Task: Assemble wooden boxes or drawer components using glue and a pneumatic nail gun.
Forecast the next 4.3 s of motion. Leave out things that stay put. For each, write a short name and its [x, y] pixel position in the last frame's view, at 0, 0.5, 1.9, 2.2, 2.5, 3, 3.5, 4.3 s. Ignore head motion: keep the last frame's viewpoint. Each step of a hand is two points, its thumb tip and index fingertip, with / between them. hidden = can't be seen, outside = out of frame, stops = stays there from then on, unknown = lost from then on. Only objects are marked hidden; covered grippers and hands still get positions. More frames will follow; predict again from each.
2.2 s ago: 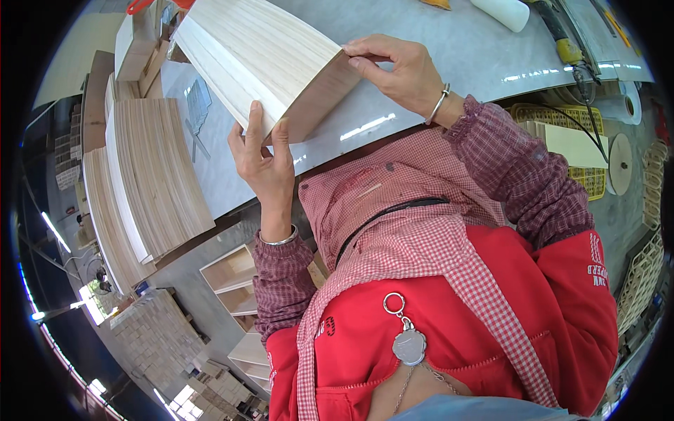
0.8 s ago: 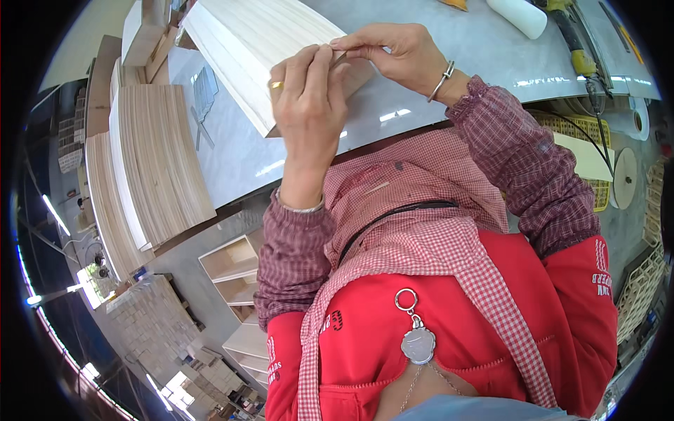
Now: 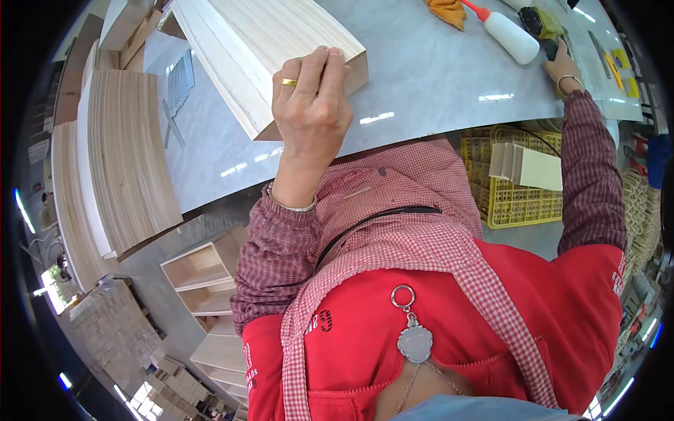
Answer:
rectangular wooden box frame: [269, 55] [263, 51] [267, 47] [267, 51] [268, 53] [264, 50] [267, 50] [261, 72]
yellow pneumatic nail gun: [547, 34] [521, 42] [445, 46] [454, 43] [424, 54] [369, 76] [374, 69] [328, 97]
left hand: [334, 70]/[339, 54] [337, 67]/[340, 47] [293, 86]/[263, 74] [308, 92]/[278, 72] [309, 93]/[282, 71] [313, 90]/[284, 70] [317, 90]/[285, 69] [274, 118]/[259, 102]
right hand: [547, 59]/[557, 50] [524, 76]/[524, 70] [472, 80]/[463, 65] [478, 77]/[463, 62] [458, 97]/[448, 77] [423, 115]/[417, 92] [431, 110]/[431, 89] [385, 129]/[393, 111]

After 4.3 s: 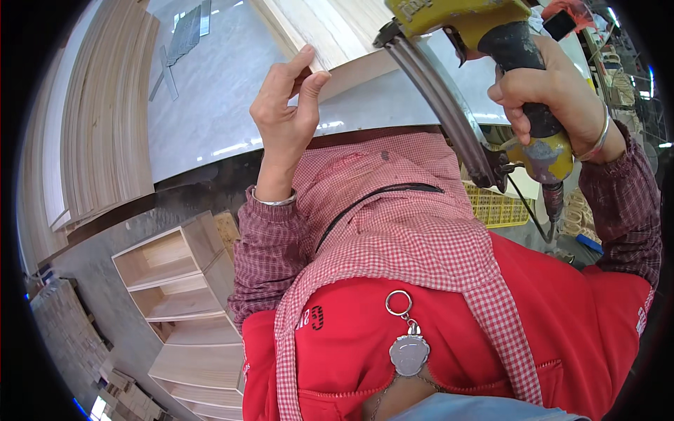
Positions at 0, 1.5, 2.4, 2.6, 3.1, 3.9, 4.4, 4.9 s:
rectangular wooden box frame: [332, 23] [323, 14] [341, 18] [337, 12] outside [266, 7] [274, 3] [277, 2]
yellow pneumatic nail gun: [490, 51] [379, 24] [431, 26] [531, 25] [550, 73] [554, 85] stops
left hand: [325, 72]/[316, 51] [329, 68]/[323, 38] [337, 70]/[328, 38] [314, 75]/[294, 44] [260, 16]/[261, 17] [220, 17]/[220, 28] [232, 10]/[227, 27] [237, 9]/[232, 25]
right hand: [494, 90]/[481, 83] [470, 90]/[474, 83] [500, 92]/[497, 82] [546, 76]/[546, 73] [547, 102]/[551, 90] [546, 91]/[543, 92] stops

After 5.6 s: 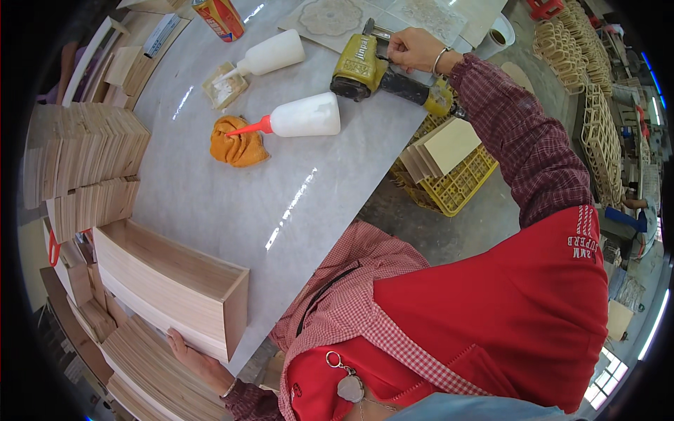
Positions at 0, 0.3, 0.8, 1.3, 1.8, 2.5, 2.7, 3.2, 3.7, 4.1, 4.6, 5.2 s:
rectangular wooden box frame: [170, 286] [170, 286] [171, 286] [171, 286] [170, 285] [170, 296] [179, 277] [182, 284] [195, 300] [207, 277] [180, 288] [176, 303]
left hand: [172, 333]/[171, 327] [172, 333]/[174, 325] [171, 331]/[171, 324] [172, 333]/[171, 326] [172, 333]/[171, 328] [173, 339]/[176, 328] [181, 329]/[181, 321] [183, 335]/[185, 327] [206, 354]/[203, 339] [195, 334]/[196, 315] [169, 353]/[171, 343] [199, 351]/[178, 334]
right hand: [394, 57]/[398, 61] [394, 58]/[398, 62] [395, 57]/[397, 61] [393, 58]/[393, 61] [394, 58]/[395, 62] [404, 48]/[406, 54] [457, 70]/[460, 78] [410, 127]/[408, 131] [385, 160]/[373, 158] [384, 174]/[370, 168] [348, 160]/[330, 147] [361, 171]/[349, 156]

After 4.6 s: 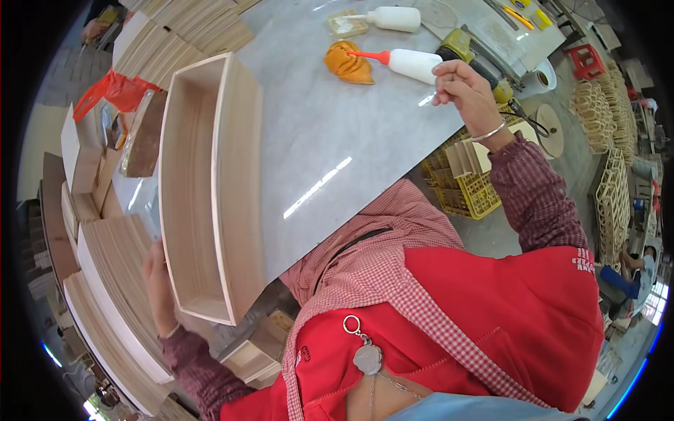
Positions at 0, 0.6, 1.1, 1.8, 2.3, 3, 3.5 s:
rectangular wooden box frame: [209, 189] [211, 183] [272, 191] [257, 194] [257, 194] [257, 194] [258, 188]
white glue bottle with red nozzle: [412, 64] [412, 64] [425, 79] [521, 8] [186, 207] [158, 92] [154, 92]
left hand: [165, 247]/[171, 241] [217, 238]/[205, 202] [255, 280]/[261, 254] [235, 302]/[228, 297] [195, 315]/[202, 312] [174, 305]/[169, 285] [156, 281]/[155, 254]
right hand: [447, 85]/[437, 72] [447, 103]/[440, 91] [442, 84]/[441, 66] [542, 18]/outside [152, 206]/[160, 161] [136, 86]/[152, 83] [136, 89]/[150, 76]

